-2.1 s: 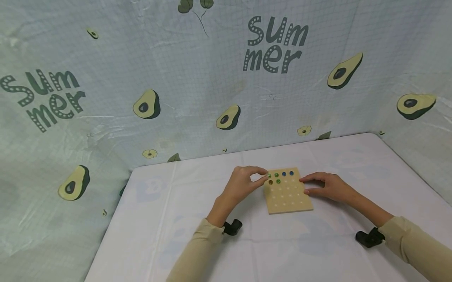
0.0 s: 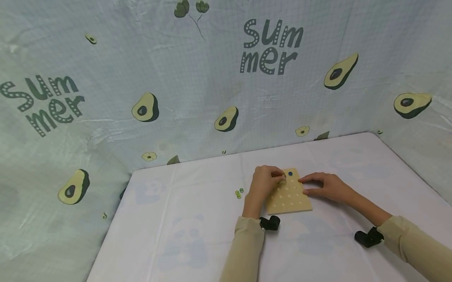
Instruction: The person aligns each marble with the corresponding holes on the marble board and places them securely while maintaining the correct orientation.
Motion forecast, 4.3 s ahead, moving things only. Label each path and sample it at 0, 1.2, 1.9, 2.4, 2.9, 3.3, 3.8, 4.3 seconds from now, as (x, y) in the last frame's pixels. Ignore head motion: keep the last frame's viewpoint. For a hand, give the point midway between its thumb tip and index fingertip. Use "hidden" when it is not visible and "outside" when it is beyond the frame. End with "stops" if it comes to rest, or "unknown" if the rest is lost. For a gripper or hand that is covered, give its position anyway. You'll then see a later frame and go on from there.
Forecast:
left hand: (282, 176) (283, 179) (279, 175) (239, 175) (232, 190) (234, 193) stops

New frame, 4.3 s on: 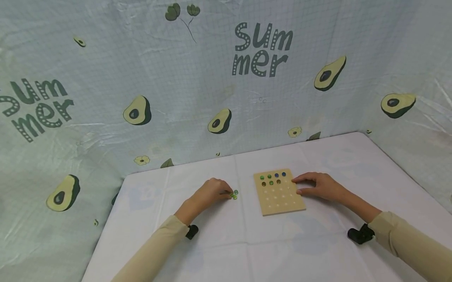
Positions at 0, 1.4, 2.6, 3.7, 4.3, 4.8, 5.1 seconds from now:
yellow-green glass marble: (232, 195) (233, 182) (244, 179) (254, 177) (266, 176) (277, 177) (281, 176)
left hand: (229, 196) (231, 183) (242, 179) (252, 178) (263, 177) (275, 178) (279, 178)

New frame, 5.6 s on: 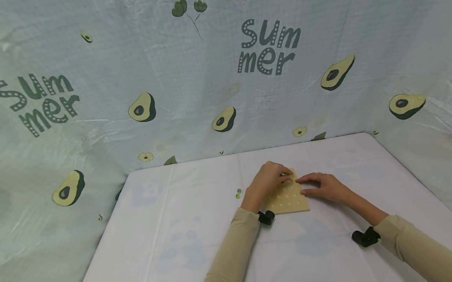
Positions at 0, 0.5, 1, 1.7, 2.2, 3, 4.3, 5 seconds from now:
left hand: (289, 176) (288, 179) (287, 179) (288, 179) (288, 180) (285, 175) (235, 191) (237, 194)

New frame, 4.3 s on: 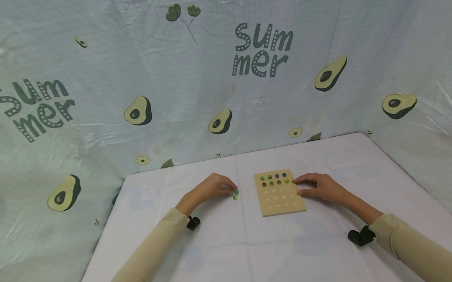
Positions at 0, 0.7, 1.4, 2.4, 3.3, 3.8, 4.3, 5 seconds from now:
green glass marble: (237, 193) (236, 193) (236, 193) (243, 186) (256, 187) (261, 186) (265, 186) (265, 189)
left hand: (232, 192) (233, 195) (233, 194) (240, 187) (254, 188) (258, 188) (263, 188) (263, 191)

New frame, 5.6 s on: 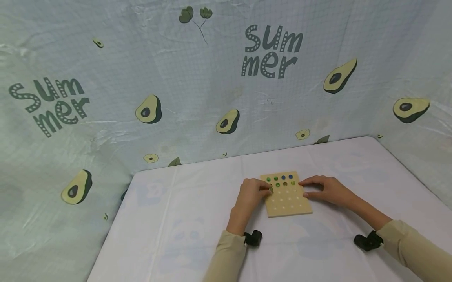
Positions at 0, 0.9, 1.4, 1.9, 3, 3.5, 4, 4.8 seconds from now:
yellow-green glass marble: (241, 197) (241, 197) (241, 197) (241, 197) (241, 197) (247, 193) (255, 188) (267, 183)
left hand: (268, 190) (269, 190) (265, 188) (240, 191) (239, 198) (244, 193) (253, 189) (265, 185)

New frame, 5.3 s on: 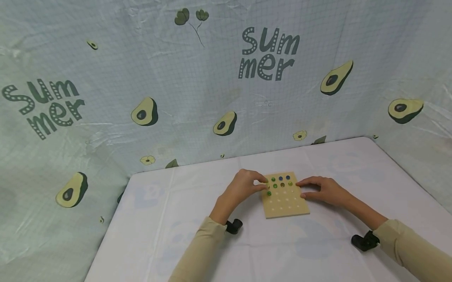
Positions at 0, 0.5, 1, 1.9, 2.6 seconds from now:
yellow-green glass marble: (268, 185) (274, 184) (277, 187) (276, 191) (277, 192)
left hand: (265, 186) (271, 185) (275, 187) stops

